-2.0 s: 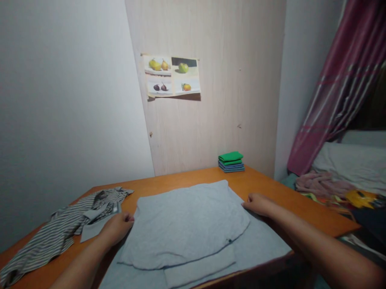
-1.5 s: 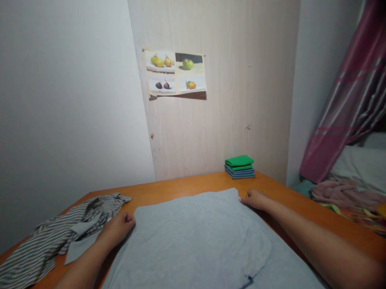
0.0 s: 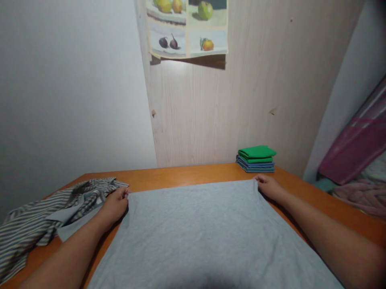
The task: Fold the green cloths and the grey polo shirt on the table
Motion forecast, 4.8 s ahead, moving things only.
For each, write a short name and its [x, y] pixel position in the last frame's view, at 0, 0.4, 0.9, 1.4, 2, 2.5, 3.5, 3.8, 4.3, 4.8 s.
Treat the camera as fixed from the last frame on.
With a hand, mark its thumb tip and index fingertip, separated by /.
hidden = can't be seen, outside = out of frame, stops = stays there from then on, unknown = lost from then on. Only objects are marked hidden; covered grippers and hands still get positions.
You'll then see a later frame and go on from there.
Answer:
light grey polo shirt: [200, 239] [200, 242] [205, 247] stops
left hand: [131, 201]/[132, 197] [132, 195]/[131, 194] [161, 204]/[158, 193] [160, 210]/[158, 195] [212, 239]/[209, 214] [206, 246]/[203, 216] [201, 274]/[196, 238] [196, 279]/[192, 242] outside/[159, 246] outside/[153, 251]
right hand: [255, 183]/[253, 184] [257, 182]/[254, 182] [236, 192]/[234, 181] [238, 194]/[237, 183] [215, 206]/[215, 191] [218, 207]/[219, 192] [209, 261]/[207, 224] [213, 265]/[209, 229] [249, 249]/[247, 221] [268, 258]/[261, 226]

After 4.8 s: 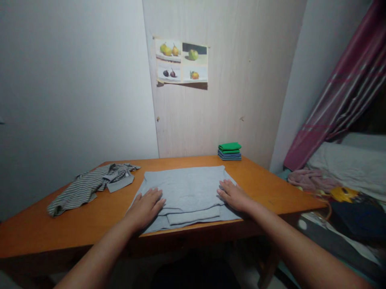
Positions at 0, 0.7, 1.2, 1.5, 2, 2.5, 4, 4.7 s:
left hand: [163, 203]/[161, 193] [160, 210]/[152, 200] [152, 214]/[142, 204] [155, 200]/[149, 197] [164, 194]/[160, 188] [162, 194]/[158, 189] [164, 196]/[162, 188] [153, 178]/[152, 176]

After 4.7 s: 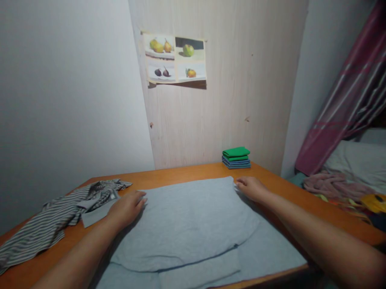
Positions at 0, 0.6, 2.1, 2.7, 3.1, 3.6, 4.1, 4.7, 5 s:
light grey polo shirt: [193, 226] [192, 224] [195, 228] [196, 241] [196, 241] [195, 239] [193, 243] [191, 251] [191, 251]
left hand: [145, 199]/[145, 196] [147, 195]/[151, 192] [127, 229]/[133, 224] [111, 267]/[123, 252] [111, 281]/[123, 265] outside/[122, 269] [99, 286]/[103, 272] [145, 250]/[152, 239] [190, 269]/[185, 238]
right hand: [237, 183]/[235, 182] [225, 182]/[219, 178] [252, 202]/[245, 198] [272, 232]/[260, 219] [272, 245]/[260, 230] [272, 251]/[262, 237] [304, 243]/[292, 236] [251, 239]/[239, 223] outside/[209, 251]

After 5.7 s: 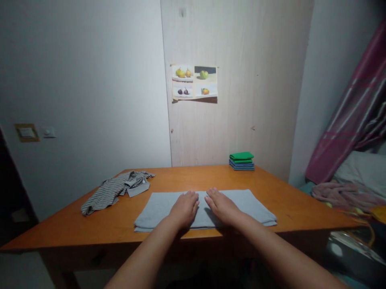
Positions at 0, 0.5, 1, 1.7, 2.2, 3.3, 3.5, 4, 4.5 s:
left hand: [198, 204]/[199, 196] [201, 207]/[200, 197] [199, 204]/[198, 198] [184, 200]/[171, 195] [177, 203]/[165, 197] [183, 201]/[176, 193] [186, 205]/[179, 198] [199, 203]/[193, 197] [198, 205]/[192, 196]
right hand: [205, 199]/[206, 192] [202, 204]/[204, 196] [199, 205]/[203, 197] [198, 205]/[203, 196] [198, 205]/[203, 196] [196, 203]/[202, 193] unknown

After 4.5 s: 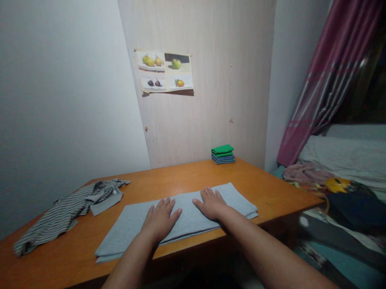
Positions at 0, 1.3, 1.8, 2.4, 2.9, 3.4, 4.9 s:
right hand: [192, 201]/[201, 191] [217, 190]/[222, 186] [246, 174]/[234, 176] [222, 181]/[220, 181] [217, 195]/[224, 186] [207, 197]/[213, 186] [189, 209]/[195, 194]

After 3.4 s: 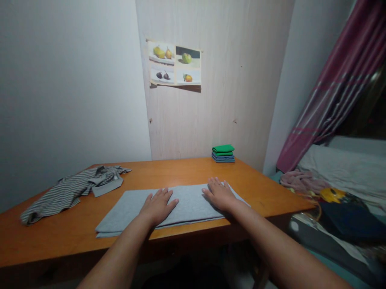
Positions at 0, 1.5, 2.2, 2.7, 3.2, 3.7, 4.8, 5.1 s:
left hand: [177, 201]/[172, 192] [181, 206]/[183, 195] [176, 198]/[177, 187] [176, 200]/[178, 192] [173, 198]/[175, 193] [169, 198]/[161, 193] [149, 200]/[139, 199] [144, 199]/[138, 194]
right hand: [204, 191]/[210, 182] [185, 200]/[192, 188] [179, 201]/[185, 189] [179, 201]/[184, 189] [176, 200]/[180, 189] stops

